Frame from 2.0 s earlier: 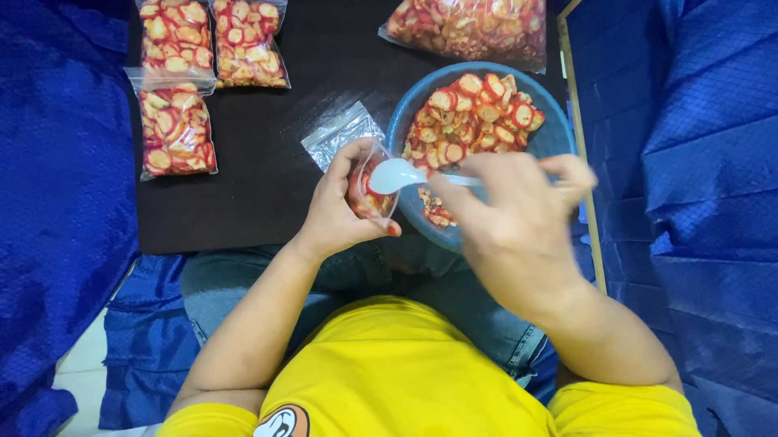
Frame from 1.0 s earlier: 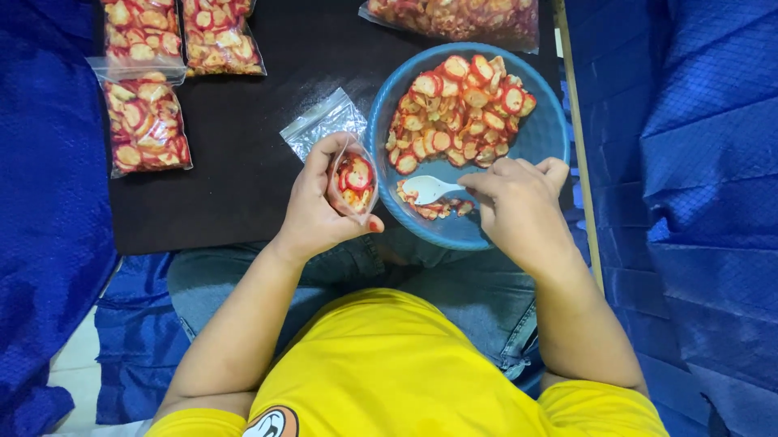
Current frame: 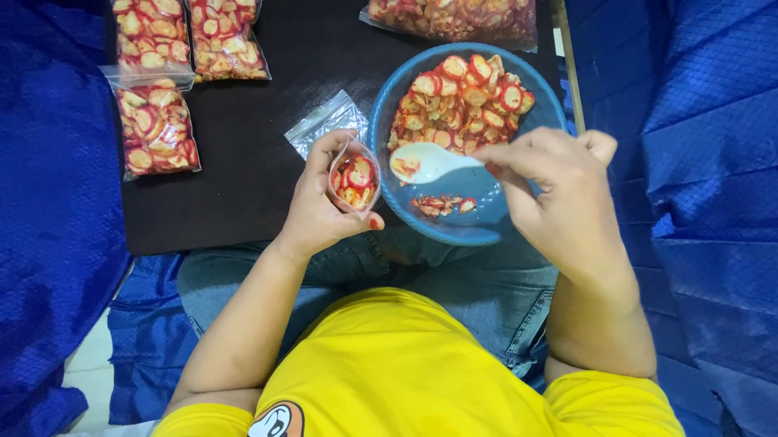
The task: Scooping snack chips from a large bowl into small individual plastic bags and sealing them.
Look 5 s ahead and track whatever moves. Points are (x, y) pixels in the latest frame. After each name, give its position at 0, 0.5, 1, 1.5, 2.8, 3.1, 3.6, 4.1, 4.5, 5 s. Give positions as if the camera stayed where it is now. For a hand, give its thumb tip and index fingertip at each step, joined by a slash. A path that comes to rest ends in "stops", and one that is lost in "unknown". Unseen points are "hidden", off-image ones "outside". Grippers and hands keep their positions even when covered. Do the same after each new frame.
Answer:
white plastic spoon: (459, 161) (413, 151) (390, 167) (427, 171) (453, 184) (468, 160) (368, 144) (418, 149) (501, 173) (481, 198)
small zip bag of chips: (354, 180) (355, 185) (360, 190) (360, 187) (343, 173) (349, 174) (346, 178) (338, 176) stops
left hand: (385, 226)/(350, 137) (381, 229)/(351, 139) (390, 233)/(357, 143) (385, 230)/(357, 138) (384, 211)/(337, 138) (367, 223)/(339, 142) (362, 213)/(331, 149) (368, 208)/(334, 156) stops
right hand: (495, 170)/(478, 158) (466, 161)/(429, 152) (408, 183)/(396, 164) (469, 194)/(438, 170) (482, 183)/(469, 180) (509, 165)/(494, 155) (413, 145)/(383, 133) (472, 157)/(446, 144) (537, 181)/(515, 166) (528, 199)/(501, 191)

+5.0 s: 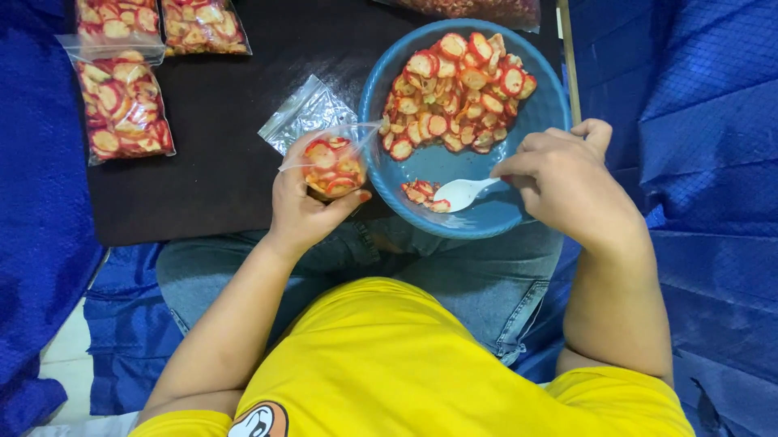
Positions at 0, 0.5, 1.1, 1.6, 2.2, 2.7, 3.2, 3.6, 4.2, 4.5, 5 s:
white plastic spoon: (480, 185) (465, 179) (465, 158) (365, 115) (338, 137) (344, 133) (340, 134) (351, 143) (326, 132) (322, 142) (320, 149)
left hand: (363, 198)/(331, 138) (364, 189)/(314, 130) (325, 241)/(360, 122) (306, 225)/(357, 116) (299, 222)/(354, 130) (301, 213)/(359, 123) (307, 208)/(356, 119) (310, 211)/(355, 125) (317, 218)/(348, 120) (308, 213)/(345, 121) (314, 227)/(342, 121)
right hand: (529, 185)/(501, 177) (507, 180)/(483, 174) (510, 162)/(484, 152) (430, 113)/(395, 106) (393, 126)/(358, 122) (375, 125)/(361, 129) (364, 136)/(350, 122) (380, 142)/(369, 138) (368, 133)/(342, 125) (372, 143)/(338, 133) (362, 148)/(334, 139)

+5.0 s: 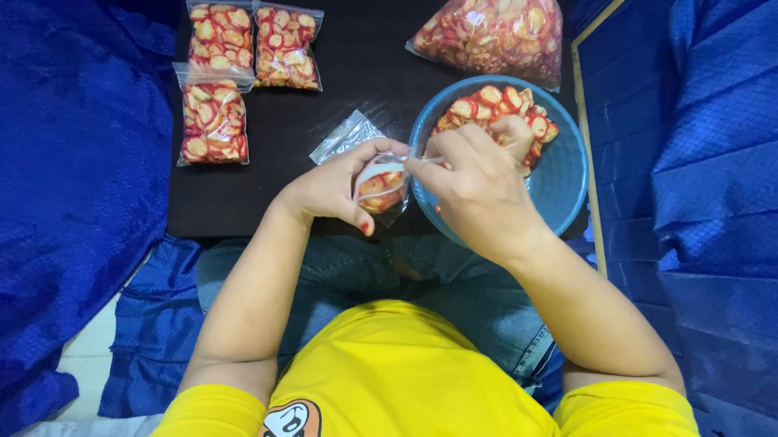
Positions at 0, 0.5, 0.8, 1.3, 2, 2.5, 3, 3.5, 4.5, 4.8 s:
white plastic spoon: (396, 166) (402, 167) (410, 167) (424, 170) (425, 152) (417, 147) (426, 157) (427, 152) (494, 163) (526, 192)
left hand: (370, 237)/(402, 153) (386, 228)/(399, 168) (384, 218)/(389, 151) (387, 207)/(393, 159) (390, 201)/(380, 137) (384, 183)/(381, 149) (377, 182)/(384, 151) (403, 211)/(386, 147) (391, 215)/(382, 155) (403, 218)/(392, 166)
right hand: (430, 169)/(410, 159) (438, 168)/(417, 160) (458, 168)/(433, 159) (469, 162)/(448, 161) (464, 150)/(443, 143) (453, 145)/(437, 137) (468, 153)/(454, 148) (467, 155)/(453, 147) (547, 175)/(525, 159) (563, 210)/(544, 190)

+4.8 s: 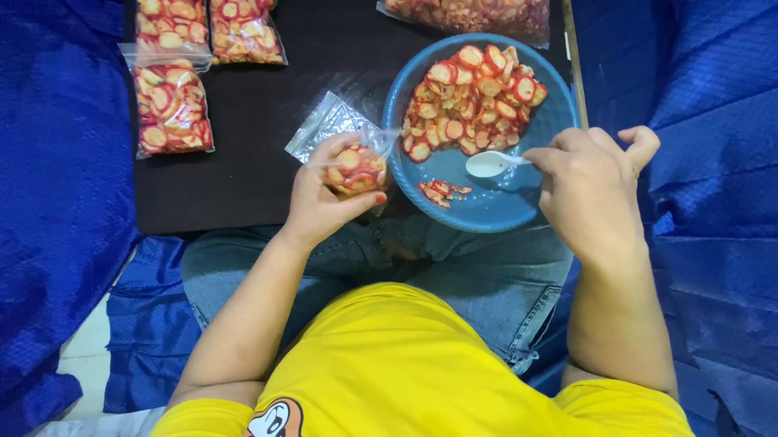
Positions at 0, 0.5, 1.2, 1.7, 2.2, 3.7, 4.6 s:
white plastic spoon: (511, 160) (475, 180) (489, 161) (426, 123) (410, 147) (464, 177) (455, 128)
small zip bag of chips: (356, 168) (360, 180) (356, 190) (354, 187) (353, 192) (353, 174) (358, 176)
left hand: (378, 200)/(360, 143) (385, 212)/(371, 160) (351, 207)/(371, 160) (345, 215)/(365, 161) (346, 214)/(366, 160) (383, 202)/(350, 154) (379, 208)/(363, 156)
right hand: (552, 178)/(530, 157) (507, 178)/(492, 180) (532, 169)/(511, 156) (479, 123)/(451, 107) (462, 144)/(425, 132) (499, 177)/(479, 178) (503, 137)/(487, 125)

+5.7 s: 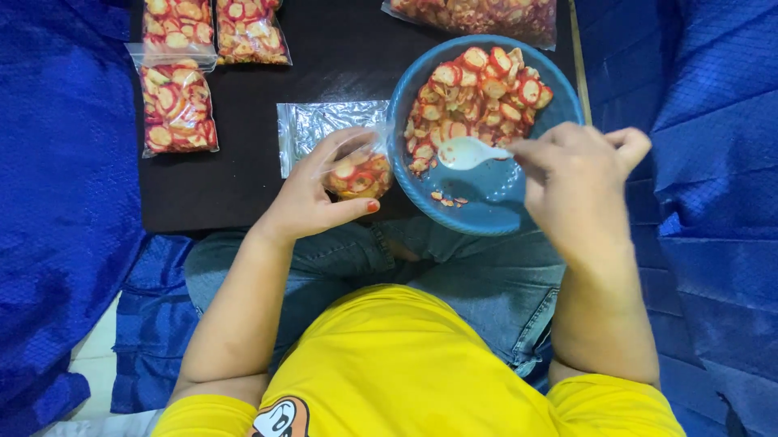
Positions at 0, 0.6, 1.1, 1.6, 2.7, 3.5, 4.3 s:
white plastic spoon: (491, 153) (466, 175) (466, 170) (457, 158) (415, 138) (458, 140) (458, 140)
small zip bag of chips: (359, 170) (363, 175) (363, 177) (365, 180) (363, 177) (352, 174) (298, 136)
left hand: (369, 209)/(367, 137) (374, 214)/(390, 132) (381, 210)/(381, 160) (379, 220)/(387, 164) (373, 219)/(377, 153) (367, 202)/(340, 146) (311, 177)/(282, 124)
right hand: (525, 161)/(511, 151) (497, 174)/(481, 178) (493, 173)/(479, 169) (489, 163)/(476, 158) (473, 149)/(444, 137) (465, 220)/(479, 183) (342, 226)/(353, 162)

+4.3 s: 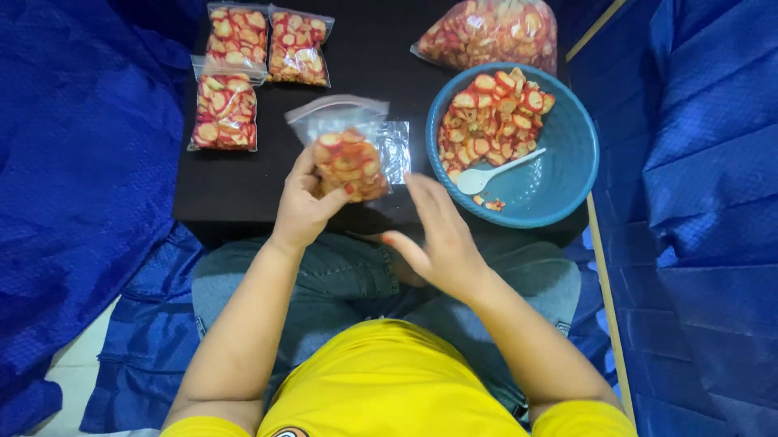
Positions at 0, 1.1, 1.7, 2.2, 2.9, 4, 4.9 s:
small zip bag of chips: (346, 154) (339, 116) (331, 123) (338, 126) (347, 131) (340, 133) (345, 109)
left hand: (353, 190)/(335, 143) (362, 155)/(336, 110) (346, 148)/(332, 129) (359, 157)/(335, 128) (337, 143)/(334, 114) (353, 156)/(332, 119) (355, 160)/(323, 107)
right hand: (383, 233)/(402, 174) (354, 142)/(361, 90) (353, 154)/(345, 126) (355, 139)/(351, 110) (349, 146)/(351, 113) (344, 161)/(347, 127) (365, 139)/(365, 102)

